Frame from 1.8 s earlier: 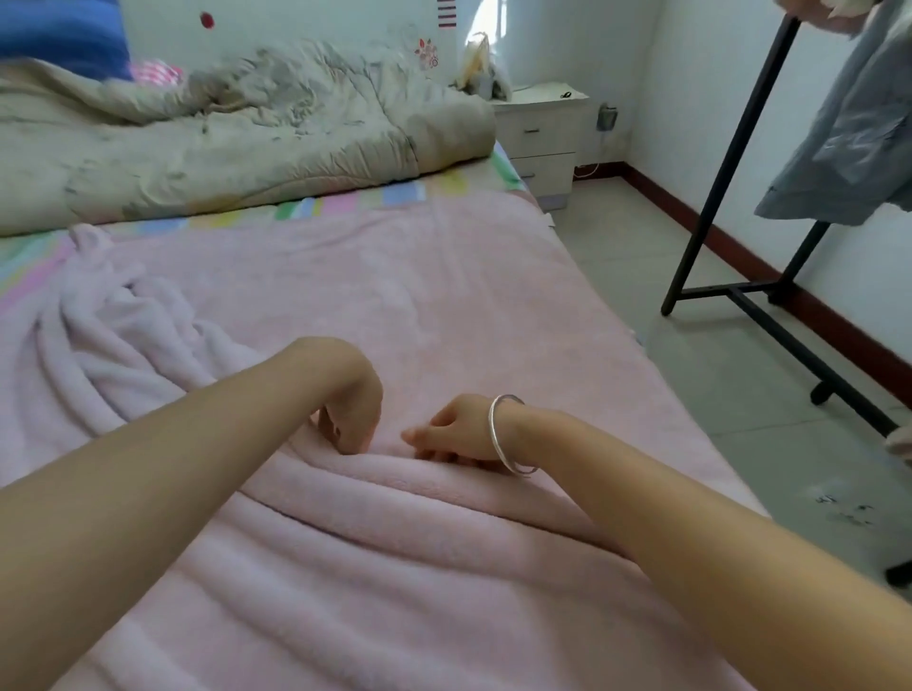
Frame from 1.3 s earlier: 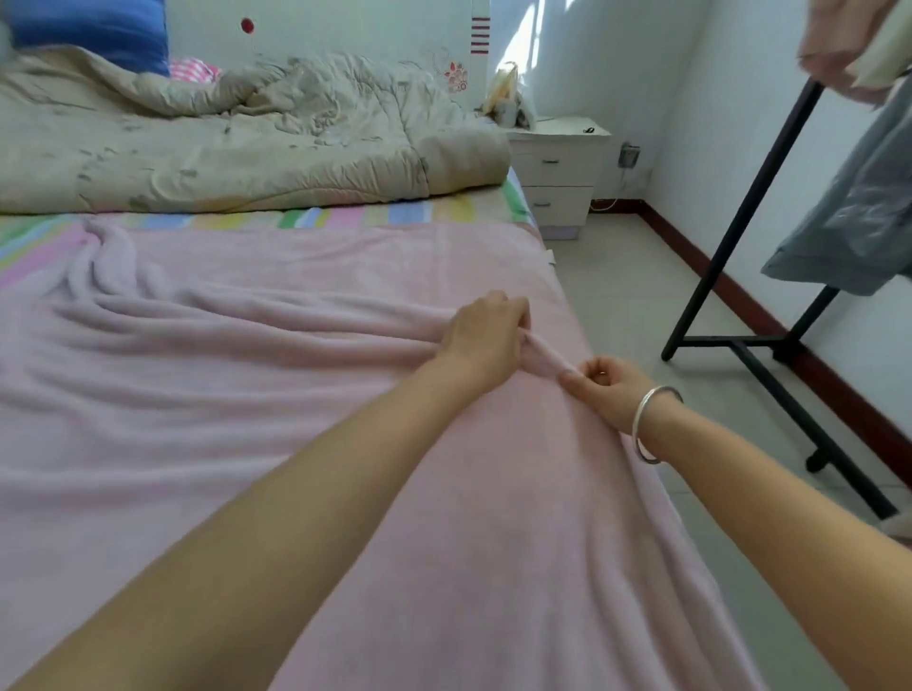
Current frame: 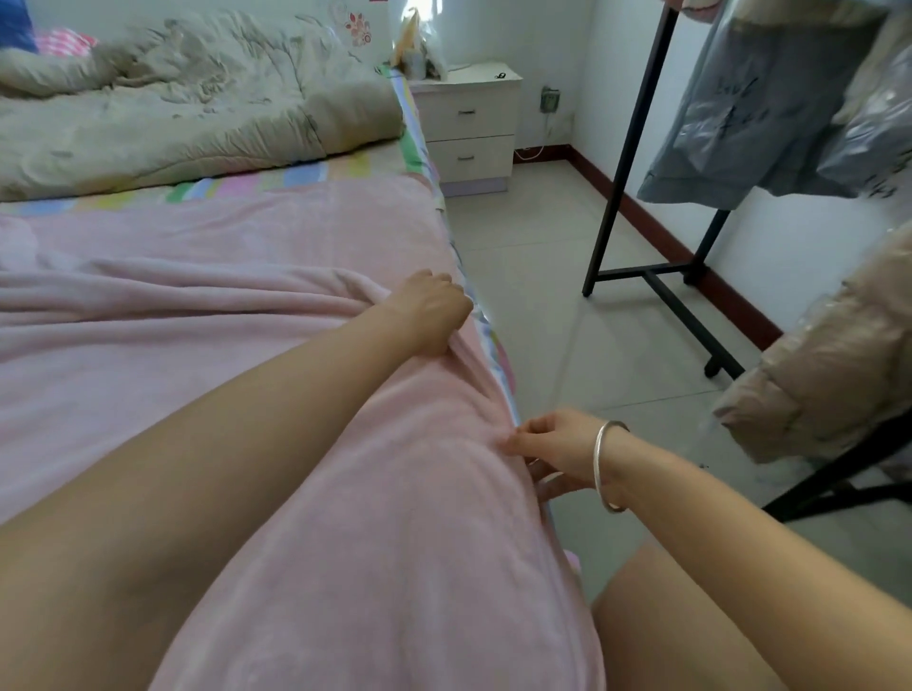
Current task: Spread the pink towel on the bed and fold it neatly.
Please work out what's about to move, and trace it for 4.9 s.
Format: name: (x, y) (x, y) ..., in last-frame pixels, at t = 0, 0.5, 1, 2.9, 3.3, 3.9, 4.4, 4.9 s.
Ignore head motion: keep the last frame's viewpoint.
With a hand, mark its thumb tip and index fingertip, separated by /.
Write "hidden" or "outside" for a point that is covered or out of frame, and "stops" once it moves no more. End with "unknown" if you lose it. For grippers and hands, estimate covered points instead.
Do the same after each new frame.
pink towel: (342, 456) (320, 480) (319, 512) (190, 285) (265, 248) (335, 262) (320, 256) (321, 257)
left hand: (451, 334)/(458, 321) (475, 354)/(481, 354) (472, 363)/(492, 337) (153, 236)/(165, 240) (357, 170)/(363, 175) (330, 177)/(333, 181) (260, 193)/(258, 194) (294, 192)/(270, 193)
right hand: (494, 441)/(497, 455) (533, 513)/(540, 545) (547, 481)/(550, 453) (139, 196)/(144, 230) (372, 136)/(380, 140) (402, 181)/(410, 191) (407, 182)/(412, 194) (414, 182)/(417, 186)

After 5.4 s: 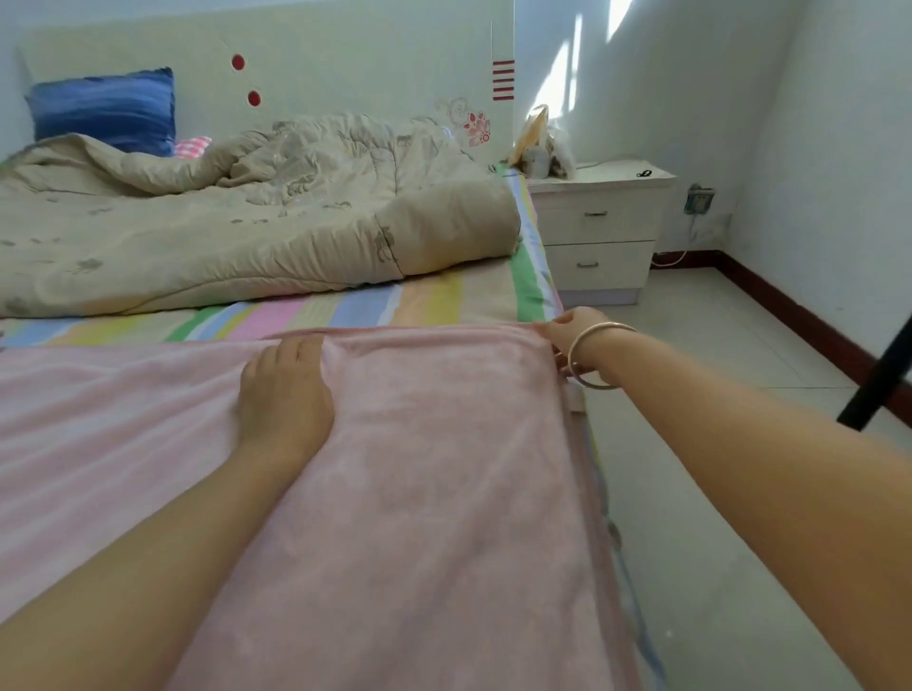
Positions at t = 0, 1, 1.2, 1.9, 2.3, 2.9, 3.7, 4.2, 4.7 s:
pink towel: (342, 499) (135, 682) (164, 660) (264, 562) outside hidden hidden hidden hidden
left hand: (305, 382)/(308, 342) (539, 690)/outside (544, 610)/(553, 641) (563, 517)/(529, 432) outside/(564, 555) unknown
right hand: (535, 321)/(548, 345) (556, 423)/(567, 432) (550, 382)/(570, 401) (550, 360)/(571, 364) (565, 480)/(575, 512) unknown

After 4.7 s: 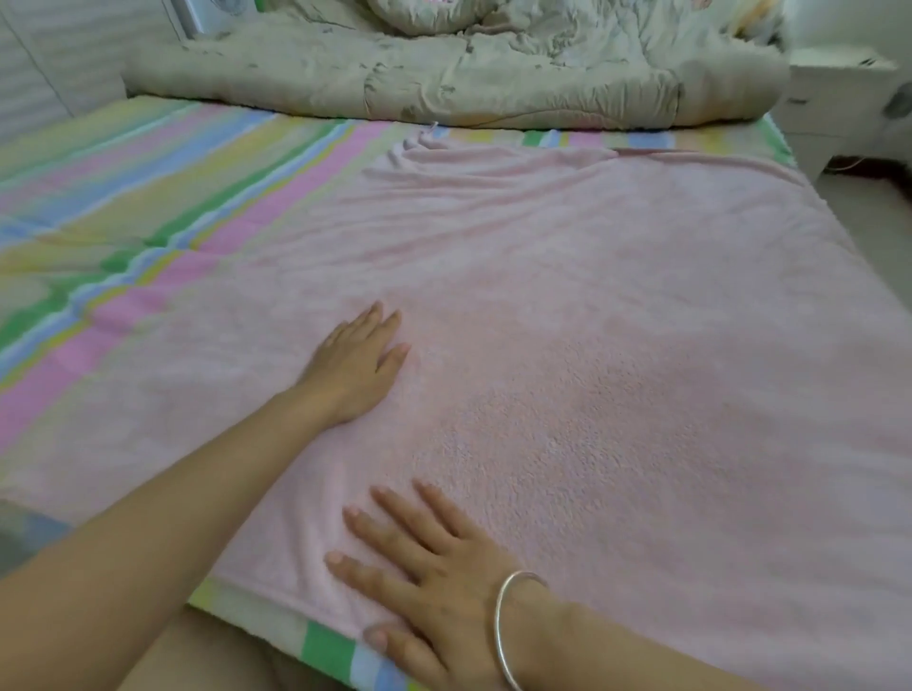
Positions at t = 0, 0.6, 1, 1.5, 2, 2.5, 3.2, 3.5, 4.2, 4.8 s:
pink towel: (513, 356) (526, 399) (546, 400) (563, 396) (536, 406) (492, 371) (472, 348) (484, 279) (479, 207) (443, 203)
left hand: (402, 344)/(395, 307) outside/(746, 617) outside/(835, 646) outside (737, 654)/(754, 560) (304, 438)/(295, 380) (170, 368)/(164, 335) (312, 277)/(315, 241) (361, 173)/(372, 164) (379, 145)/(381, 156)
right hand: (379, 623)/(341, 550) (783, 659)/(865, 611) outside outside (771, 617)/(779, 537) (491, 439)/(516, 382) (260, 453)/(277, 387) (399, 292)/(425, 268) (401, 176)/(408, 159) (424, 154)/(431, 158)

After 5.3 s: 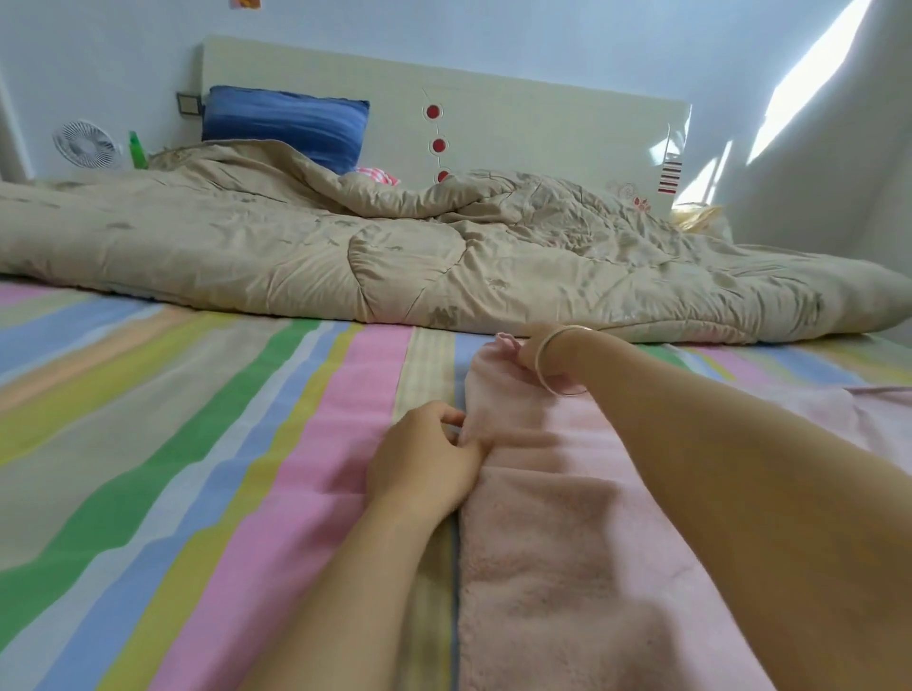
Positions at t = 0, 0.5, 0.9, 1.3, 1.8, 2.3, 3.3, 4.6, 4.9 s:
pink towel: (627, 520) (665, 416) (612, 502) (591, 516) (601, 524) (712, 589) (824, 644) hidden hidden
left hand: (492, 428)/(478, 424) (463, 436)/(451, 459) (448, 436)/(447, 453) (439, 430)/(441, 422) (445, 430)/(445, 425) (519, 430)/(536, 310) (445, 489)/(467, 459) unknown
right hand: (507, 341)/(528, 348) (447, 341)/(457, 346) (508, 354)/(530, 346) (509, 343)/(503, 333) (543, 363)/(558, 351) (560, 428)/(575, 411) (833, 495)/(799, 472) unknown

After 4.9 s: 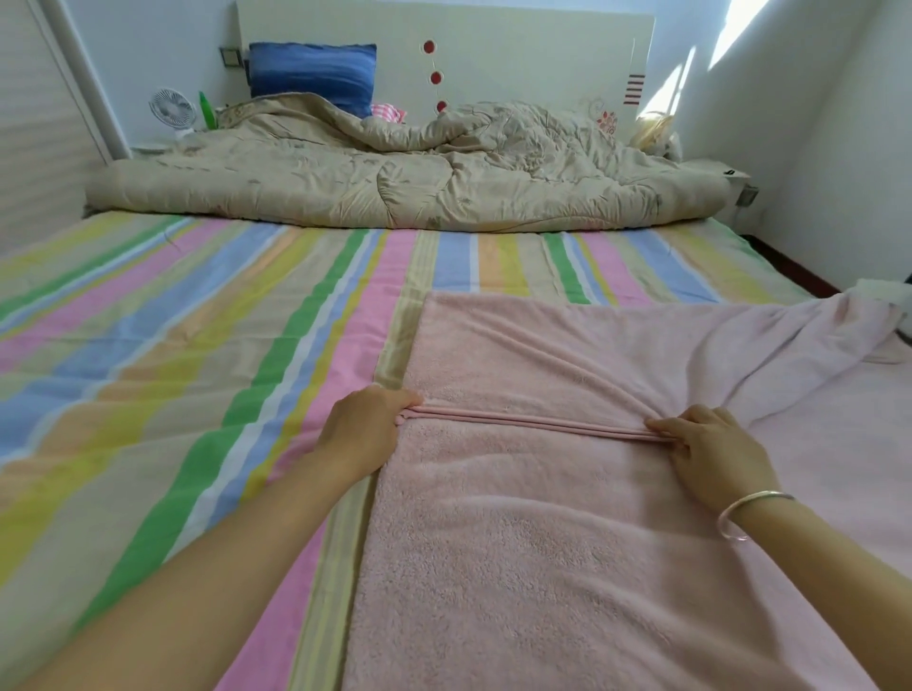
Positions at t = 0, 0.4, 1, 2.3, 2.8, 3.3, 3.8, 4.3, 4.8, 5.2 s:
pink towel: (641, 484) (719, 459) (736, 466) (782, 420) (822, 430) (820, 461) (838, 463) (763, 392) (736, 385) (761, 391)
left hand: (386, 417)/(422, 394) (535, 416)/(543, 384) (690, 440)/(688, 416) (760, 401)/(761, 376) (775, 420)/(800, 370) (801, 429)/(816, 381) (815, 443)/(819, 386) (867, 358)/(833, 335) (867, 355)/(814, 324) (856, 354)/(805, 329)
right hand: (681, 442)/(651, 420) (601, 428)/(599, 410) (802, 421)/(788, 429) (873, 312)/(843, 323) outside outside outside outside (863, 320)/(862, 337) (886, 333)/(870, 314)

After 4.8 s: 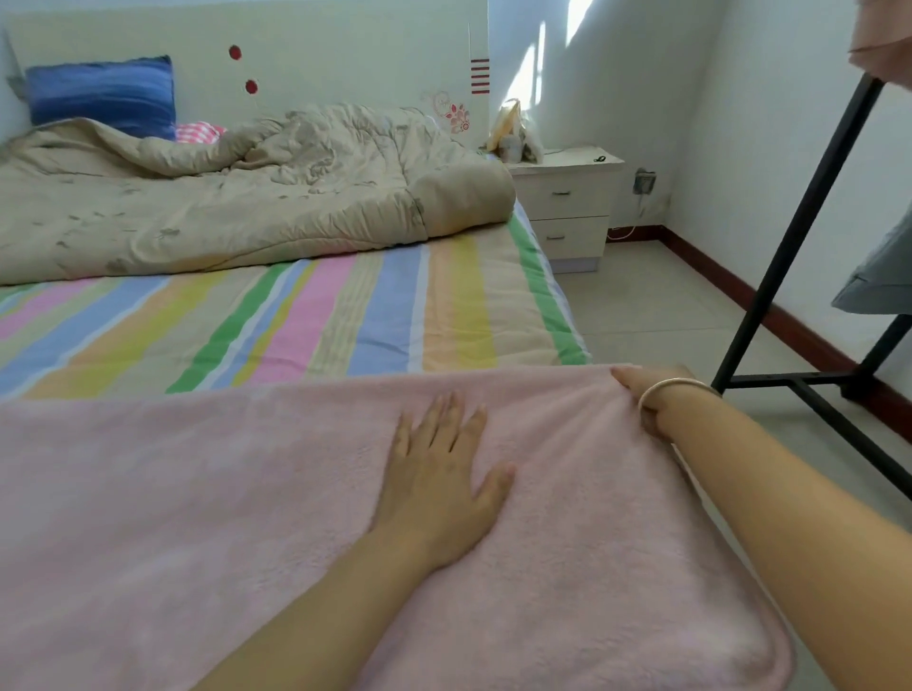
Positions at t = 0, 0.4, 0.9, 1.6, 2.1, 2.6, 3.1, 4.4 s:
pink towel: (356, 513) (330, 547) outside outside outside hidden outside hidden
left hand: (503, 465)/(482, 396) (496, 461)/(478, 402) outside/(421, 567) outside unknown
right hand: (600, 369)/(620, 389) (542, 419)/(551, 377) (552, 681)/(596, 528) unknown

